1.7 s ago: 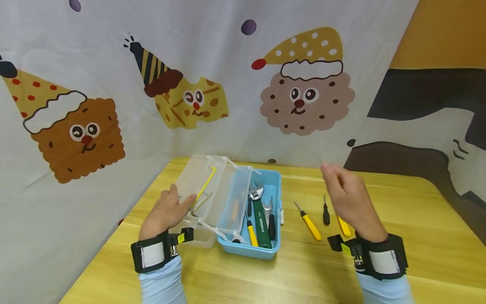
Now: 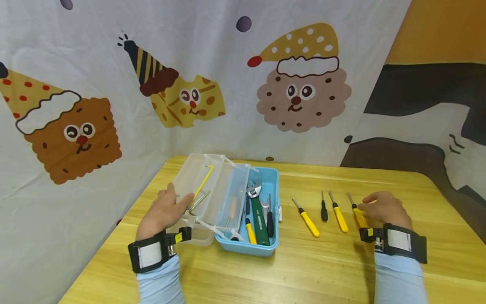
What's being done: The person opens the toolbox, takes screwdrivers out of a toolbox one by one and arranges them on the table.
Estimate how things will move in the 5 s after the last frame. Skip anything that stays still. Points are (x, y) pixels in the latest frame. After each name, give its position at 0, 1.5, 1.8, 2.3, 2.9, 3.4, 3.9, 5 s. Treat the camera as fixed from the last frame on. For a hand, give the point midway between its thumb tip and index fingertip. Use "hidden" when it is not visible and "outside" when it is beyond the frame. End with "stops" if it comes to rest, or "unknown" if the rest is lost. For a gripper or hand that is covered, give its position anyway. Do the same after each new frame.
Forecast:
large black screwdriver: (270, 220) hidden hidden hidden hidden (314, 177) (383, 183) (377, 211)
right hand: (367, 206) (267, 215) (267, 215) (255, 212) (257, 214) (308, 174) (380, 181) (381, 212)

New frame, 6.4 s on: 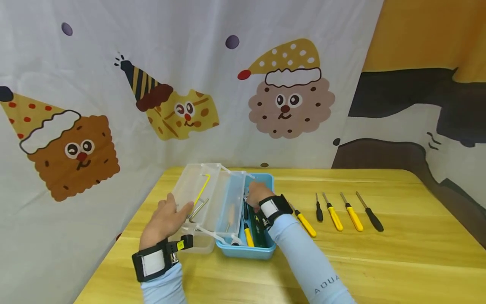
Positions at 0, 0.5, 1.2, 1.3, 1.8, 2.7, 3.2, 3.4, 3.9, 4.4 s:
small black screwdriver: hidden hidden hidden (277, 174) (359, 174) (394, 200) (390, 207) (388, 210) (384, 217) (384, 217)
right hand: (252, 200) (246, 201) (261, 182) (274, 175) (360, 174) (396, 203) unknown

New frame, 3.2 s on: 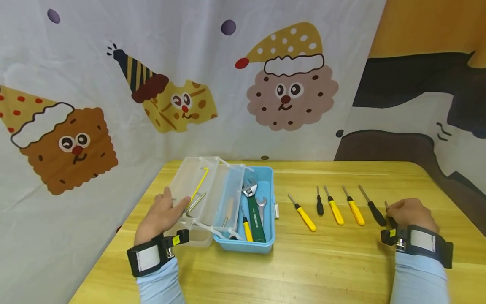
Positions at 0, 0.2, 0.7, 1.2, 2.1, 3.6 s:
small black screwdriver: (395, 207) (393, 210) (389, 217) stops

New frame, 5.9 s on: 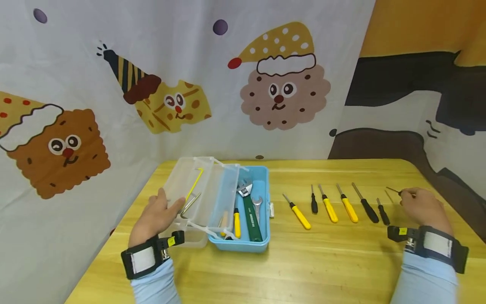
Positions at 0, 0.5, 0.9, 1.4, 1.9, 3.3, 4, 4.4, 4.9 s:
large black screwdriver: (406, 195) (389, 203) stops
yellow-handled screwdriver: (237, 220) (237, 220) (237, 220) (237, 220) (237, 220) (365, 152) (408, 201) (401, 204) (399, 207)
right hand: (411, 193) (400, 208) (367, 184) (269, 181) (235, 212) (363, 155) (414, 203) (411, 206) (393, 188)

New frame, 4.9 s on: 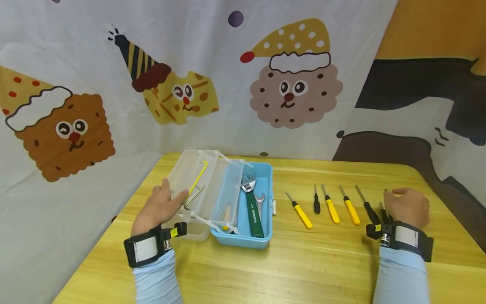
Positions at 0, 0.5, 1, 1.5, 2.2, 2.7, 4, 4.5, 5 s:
yellow-handled screwdriver: (227, 216) (227, 216) (227, 216) (227, 216) (227, 216) (236, 221) (446, 201) (435, 213) (423, 226)
right hand: (399, 193) (311, 175) (245, 204) (234, 211) (233, 217) (244, 196) (451, 203) unknown

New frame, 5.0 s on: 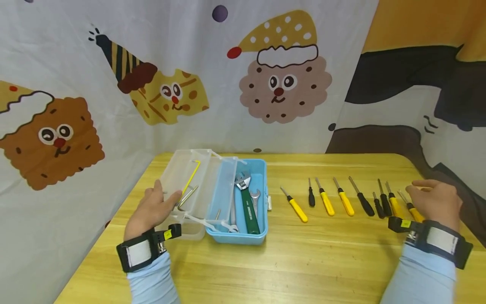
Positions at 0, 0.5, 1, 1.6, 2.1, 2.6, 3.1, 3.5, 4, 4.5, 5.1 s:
blue toolbox with clear lid: (216, 197) (216, 197) (216, 197) (216, 197) (217, 196) (237, 193) (243, 198) (243, 198) (243, 198) (241, 197) (237, 196)
right hand: (420, 187) (352, 165) (268, 184) (265, 186) (266, 190) (268, 186) (275, 190) (277, 196) (276, 195) (270, 203) (266, 213)

